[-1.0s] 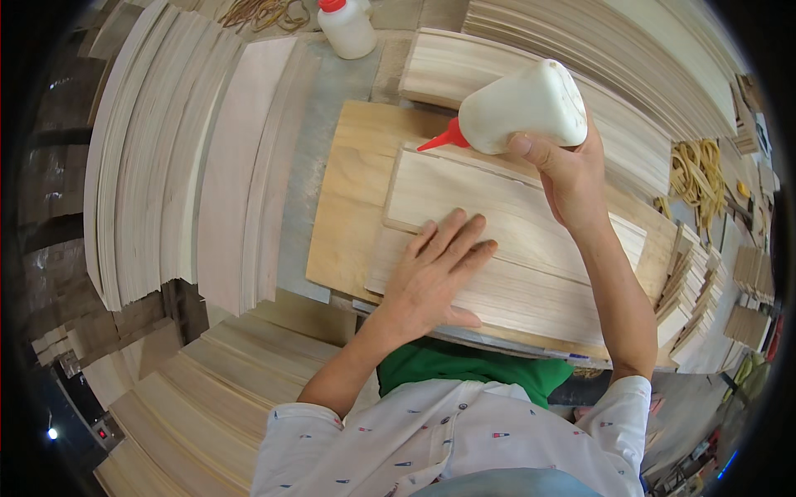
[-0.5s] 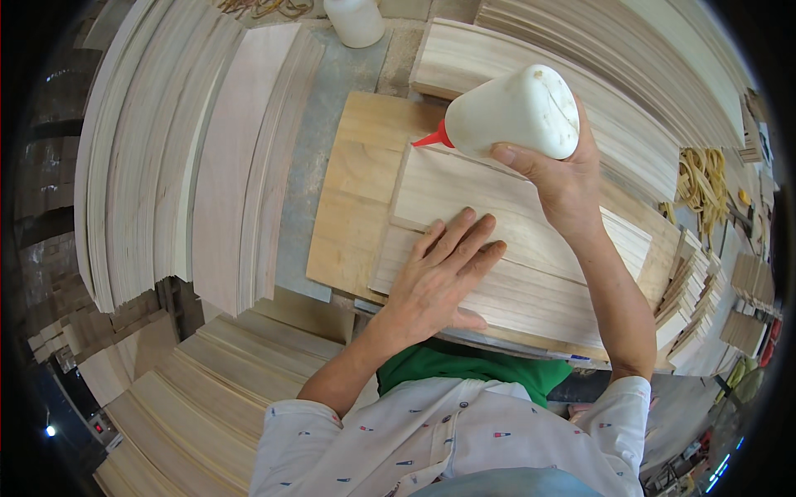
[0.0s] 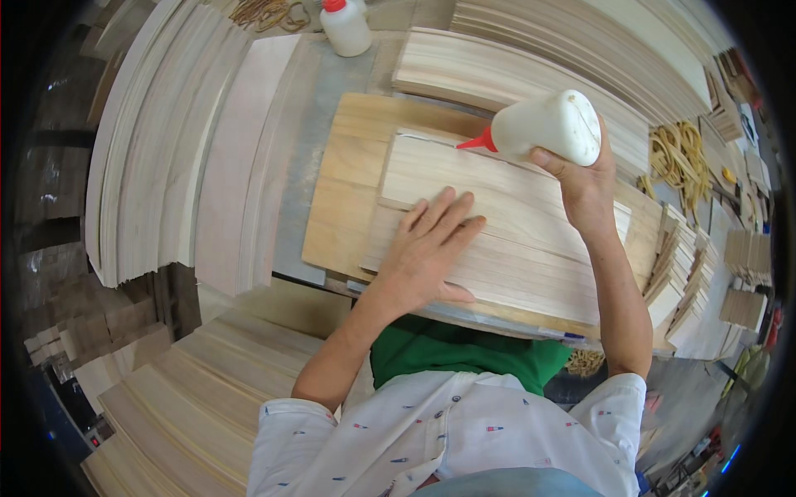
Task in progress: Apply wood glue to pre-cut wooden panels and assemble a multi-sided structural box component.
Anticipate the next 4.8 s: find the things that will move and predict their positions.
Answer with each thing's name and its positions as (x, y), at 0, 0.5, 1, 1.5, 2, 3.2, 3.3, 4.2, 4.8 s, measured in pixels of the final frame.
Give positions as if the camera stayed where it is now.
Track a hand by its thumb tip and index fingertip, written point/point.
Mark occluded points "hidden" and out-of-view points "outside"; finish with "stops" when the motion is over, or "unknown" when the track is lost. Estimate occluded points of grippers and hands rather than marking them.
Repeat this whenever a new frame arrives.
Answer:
white glue bottle with red nozzle: (542, 128) (628, 181) (635, 181) (659, 202) (686, 229) (462, 171) (462, 174) (585, 227) (667, 277)
right hand: (529, 153)/(555, 104) (618, 198)/(641, 158) (628, 198)/(648, 161) (653, 214)/(672, 186) (682, 238)/(698, 221) (454, 188)/(480, 142) (452, 193)/(480, 146) (577, 242)/(602, 206) (664, 288)/(681, 262)

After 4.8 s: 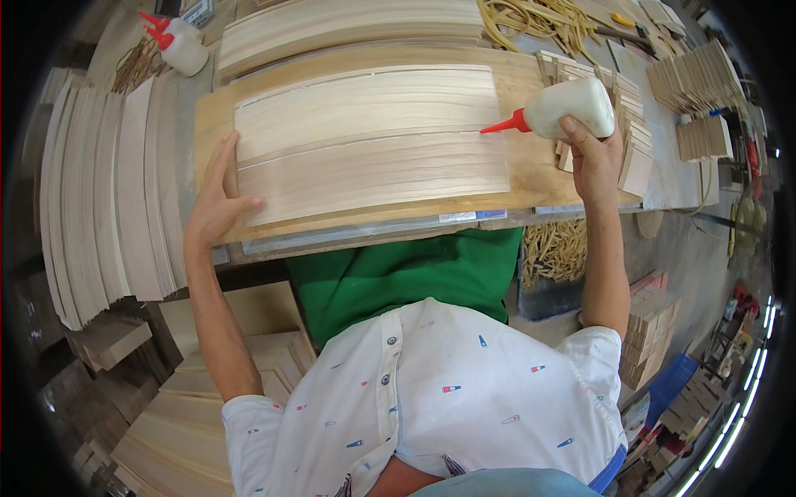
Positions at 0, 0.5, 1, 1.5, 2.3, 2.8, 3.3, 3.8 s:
white glue bottle with red nozzle: (566, 109) (608, 123) (565, 155) (590, 158) (604, 133) (589, 102) (574, 93) (570, 95)
left hand: (258, 205)/(238, 134) (266, 201)/(245, 131) (543, 179)/(536, 144) (509, 210)/(500, 147) (361, 212)/(370, 130) (360, 214)/(371, 130) unknown
right hand: (565, 119)/(576, 90) (613, 129)/(608, 105) (583, 167)/(565, 139) (601, 171)/(596, 142) (611, 139)/(610, 121) (590, 104)/(595, 94) (574, 89)/(588, 91) (571, 92)/(586, 92)

